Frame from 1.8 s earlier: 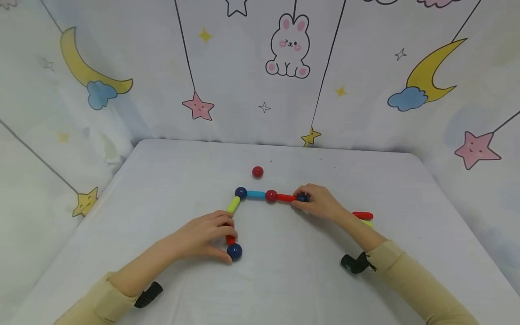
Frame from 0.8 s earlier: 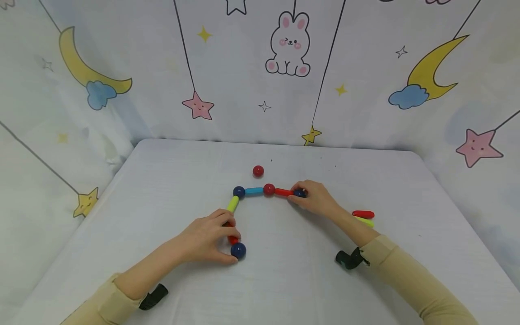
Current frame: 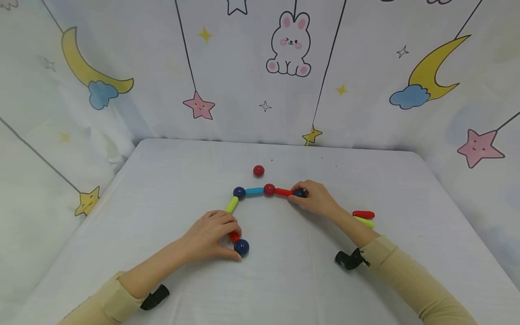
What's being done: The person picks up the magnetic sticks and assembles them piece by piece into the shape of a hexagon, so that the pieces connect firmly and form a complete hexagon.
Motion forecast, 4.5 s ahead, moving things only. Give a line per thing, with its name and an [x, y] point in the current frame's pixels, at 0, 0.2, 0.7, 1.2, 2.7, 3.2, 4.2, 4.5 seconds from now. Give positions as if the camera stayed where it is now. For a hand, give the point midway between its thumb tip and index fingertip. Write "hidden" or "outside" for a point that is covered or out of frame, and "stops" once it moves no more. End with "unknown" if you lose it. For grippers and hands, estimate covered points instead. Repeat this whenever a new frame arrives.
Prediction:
magnetic stick and ball assembly: [252, 199] [252, 199] [252, 199] [249, 203] [241, 202] [237, 203] [229, 203] [225, 205]
red magnetic stick: [364, 214] [364, 214] [364, 214] [364, 214] [301, 210] [294, 208] [282, 206] [282, 206]
left hand: [241, 250] [241, 249] [241, 250] [285, 209] [293, 196] [288, 197] [284, 205] [280, 205]
right hand: [292, 196] [292, 196] [292, 196] [301, 198] [301, 208] [297, 209] [294, 189] [272, 172]

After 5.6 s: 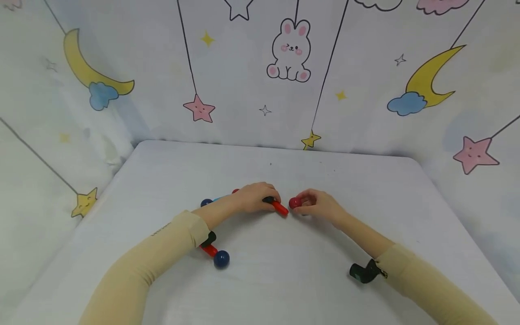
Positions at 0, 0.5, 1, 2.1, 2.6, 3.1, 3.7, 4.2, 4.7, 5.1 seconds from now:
magnetic stick and ball assembly: [223, 208] [225, 207] [231, 205] [236, 204] [236, 204] [240, 207] [243, 209] [261, 211] [266, 220] [267, 221]
red magnetic stick: [280, 209] [280, 209] [282, 209] [283, 209] [283, 207] [281, 207] [282, 206] [296, 203] [295, 209] [294, 211]
red magnetic ball: [295, 203] [293, 216] [294, 217] [294, 216] [294, 215] [293, 216] [294, 215] [309, 211] [304, 224] [302, 225]
yellow-green magnetic stick: [361, 229] [361, 229] [361, 229] [322, 231] [304, 229] [303, 230] [300, 232] [305, 227] [295, 237] [293, 239]
left hand: [279, 207] [278, 206] [291, 215] [294, 217] [294, 217] [275, 220] [222, 264] [267, 245] [279, 250] [280, 252]
right hand: [298, 205] [296, 218] [298, 219] [320, 228] [304, 224] [303, 216] [299, 229] [308, 224] [302, 235] [301, 238]

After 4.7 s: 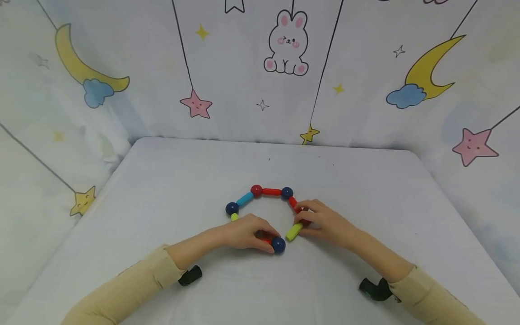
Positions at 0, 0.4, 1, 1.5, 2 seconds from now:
magnetic stick and ball assembly: [265, 216] [266, 217] [266, 218] [271, 213] [278, 203]
red magnetic stick: [294, 205] [293, 207] [293, 208] [296, 201] [301, 192]
red magnetic ball: [303, 219] [301, 221] [302, 221] [306, 212] [311, 203]
yellow-green magnetic stick: [294, 232] [292, 234] [292, 234] [297, 226] [303, 214]
left hand: [278, 246] [280, 247] [247, 202] [246, 205] [255, 194]
right hand: [301, 230] [300, 233] [302, 215] [303, 210] [309, 199]

